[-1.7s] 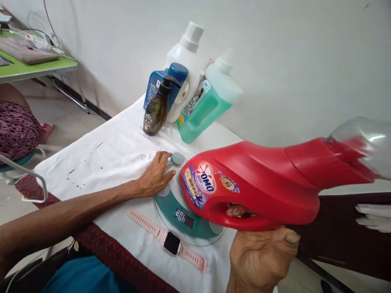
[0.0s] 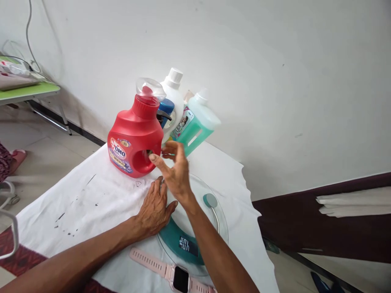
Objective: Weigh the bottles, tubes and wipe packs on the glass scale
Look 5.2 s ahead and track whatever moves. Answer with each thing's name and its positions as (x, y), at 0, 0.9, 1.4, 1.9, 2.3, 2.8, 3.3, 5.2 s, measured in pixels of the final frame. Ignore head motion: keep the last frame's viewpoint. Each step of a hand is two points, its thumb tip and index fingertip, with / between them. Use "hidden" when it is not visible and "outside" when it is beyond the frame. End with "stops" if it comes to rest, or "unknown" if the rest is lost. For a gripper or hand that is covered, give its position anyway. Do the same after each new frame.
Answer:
green Pagdudu detergent bottle: (195, 126) (201, 128) (248, 163) (260, 188) (258, 184) (258, 184) (258, 184) hidden
left hand: (173, 199)/(173, 182) (174, 192)/(172, 176) (173, 191)/(171, 177) (171, 193)/(169, 178) stops
right hand: (154, 152)/(166, 145) (214, 120)/(208, 138) (304, 171)/(279, 194) (337, 241)/(278, 237) (312, 255)/(268, 255) (302, 247)/(271, 257) (291, 243)/(270, 256) unknown

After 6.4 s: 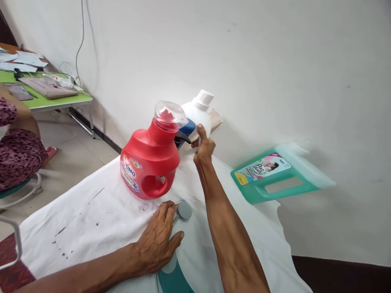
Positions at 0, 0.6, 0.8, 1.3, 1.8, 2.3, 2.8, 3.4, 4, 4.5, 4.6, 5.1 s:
white jug with green label: (197, 118) (270, 179) (302, 228) (301, 264) (304, 254) (304, 254) (304, 254) (294, 264) (325, 215) (293, 194) (296, 197) (296, 197)
right hand: (200, 122)/(199, 138) (315, 185)/(295, 211) outside/(358, 291) outside outside outside outside outside outside/(349, 244) (348, 211)/(307, 208) (347, 209)/(318, 213) (171, 176)/(180, 168)

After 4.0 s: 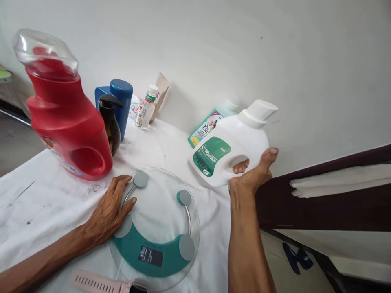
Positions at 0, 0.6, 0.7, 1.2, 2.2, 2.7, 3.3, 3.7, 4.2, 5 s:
red OMO detergent bottle: (68, 122) (68, 122) (68, 122) (68, 122) (178, 135) (208, 205) (213, 195) (213, 195) (213, 195) (237, 183)
white jug with green label: (231, 148) (219, 140) stops
right hand: (274, 145)/(250, 166) (255, 144)/(233, 150) (254, 143)/(239, 152) (87, 145)/(110, 138) (165, 177)/(189, 208) (204, 241)/(219, 272) (251, 253)/(219, 250) (229, 236)/(208, 249) (255, 265)/(220, 238) (268, 205)/(250, 224)

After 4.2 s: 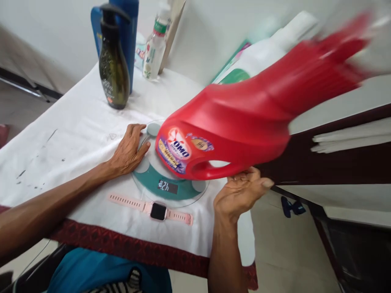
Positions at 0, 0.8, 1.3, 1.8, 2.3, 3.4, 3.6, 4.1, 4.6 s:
red OMO detergent bottle: (235, 122) (268, 106) (257, 108) (254, 99) stops
dark olive pump bottle: (114, 69) (114, 69) (114, 69) (114, 69) (114, 79) (199, 143) (206, 141) stops
right hand: (275, 178)/(236, 167) (314, 109)/(276, 146) (279, 103)/(260, 126) (251, 92)/(282, 90) (89, 68)/(107, 62) (196, 148)/(205, 136) (245, 169)/(222, 164) (232, 170)/(216, 176) (228, 169)/(219, 175)

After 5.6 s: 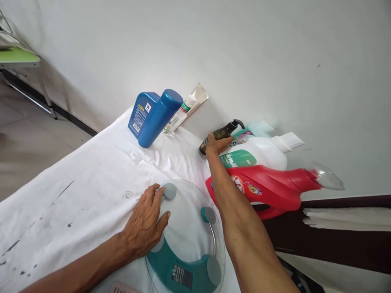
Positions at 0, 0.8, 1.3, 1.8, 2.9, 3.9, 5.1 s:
clear bottle with white cap: (178, 116) (178, 116) (182, 119) hidden (220, 218) (220, 218) (216, 148)

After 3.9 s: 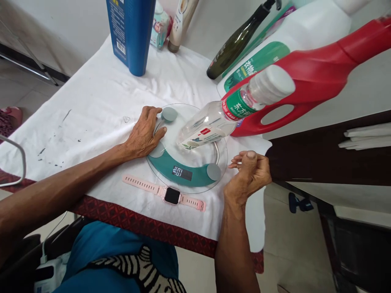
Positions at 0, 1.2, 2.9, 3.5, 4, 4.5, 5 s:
clear bottle with white cap: (220, 120) (227, 55) (221, 60) stops
beige Rejoice tube: (182, 22) (182, 22) (233, 79) (257, 84) (257, 84) (257, 84) (242, 82)
right hand: (252, 150)/(240, 156) (217, 42)/(238, 36) (228, 78)/(246, 107) (285, 153)/(247, 152) (289, 167)/(247, 170) (270, 162)/(238, 169) (234, 96)/(235, 109)

